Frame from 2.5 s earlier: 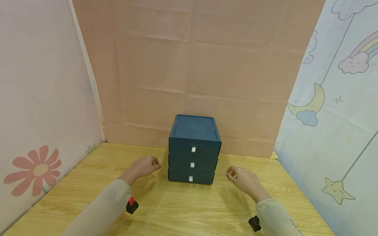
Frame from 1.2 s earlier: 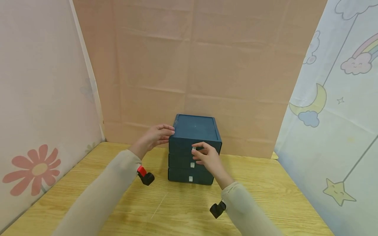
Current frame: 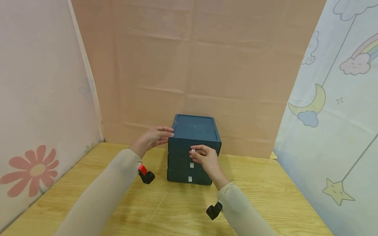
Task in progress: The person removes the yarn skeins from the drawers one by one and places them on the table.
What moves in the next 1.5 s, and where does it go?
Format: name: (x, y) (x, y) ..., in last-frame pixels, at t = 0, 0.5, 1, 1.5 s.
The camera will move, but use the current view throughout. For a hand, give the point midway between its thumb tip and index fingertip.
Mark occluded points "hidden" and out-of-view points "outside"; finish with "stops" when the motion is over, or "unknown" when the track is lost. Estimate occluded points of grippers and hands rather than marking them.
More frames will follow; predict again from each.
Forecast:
blue drawer with white pull tab: (194, 148) (195, 151) (194, 160) (193, 170)
right hand: (194, 151) (194, 156) (193, 167) (191, 178)

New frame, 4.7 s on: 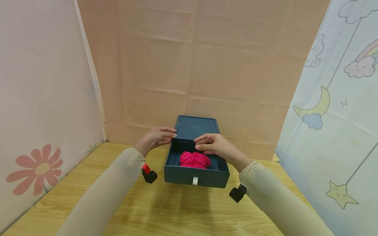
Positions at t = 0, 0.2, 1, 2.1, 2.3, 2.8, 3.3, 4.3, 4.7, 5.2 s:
plump pink yarn skein: (195, 159) (195, 159) (195, 157) (227, 122) (240, 123) (244, 148) (243, 169) (242, 177) stops
right hand: (198, 146) (197, 151) (196, 158) (234, 120) (247, 121) (251, 147) (251, 171) (249, 179) stops

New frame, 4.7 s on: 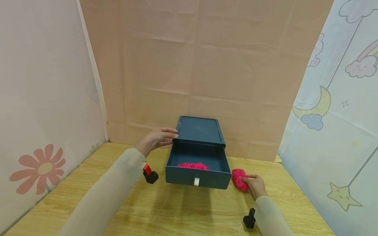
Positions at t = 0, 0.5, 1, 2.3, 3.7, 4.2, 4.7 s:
slim pink yarn skein: (193, 167) (193, 167) (193, 167) (193, 167) (192, 167) (195, 164) (207, 141)
right hand: (248, 180) (248, 178) (253, 170) (210, 142) (197, 170) (198, 165) (213, 138)

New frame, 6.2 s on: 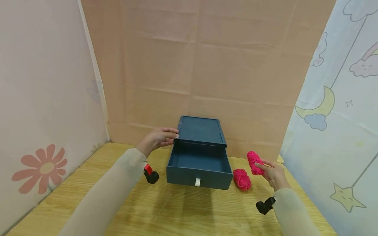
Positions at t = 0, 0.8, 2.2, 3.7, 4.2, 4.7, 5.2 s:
slim pink yarn skein: (256, 163) (256, 182) stops
right hand: (261, 163) (262, 182) (261, 179) (253, 142) (225, 167) (202, 184) (199, 183)

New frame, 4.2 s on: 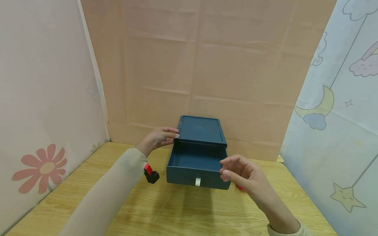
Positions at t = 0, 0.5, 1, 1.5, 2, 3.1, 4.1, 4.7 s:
blue drawer with white pull tab: (199, 174) (199, 174) (199, 175) (198, 170) (196, 160) (196, 149) stops
right hand: (227, 170) (203, 188) (200, 187) (198, 179) (197, 167) (197, 153) (199, 160) (197, 167)

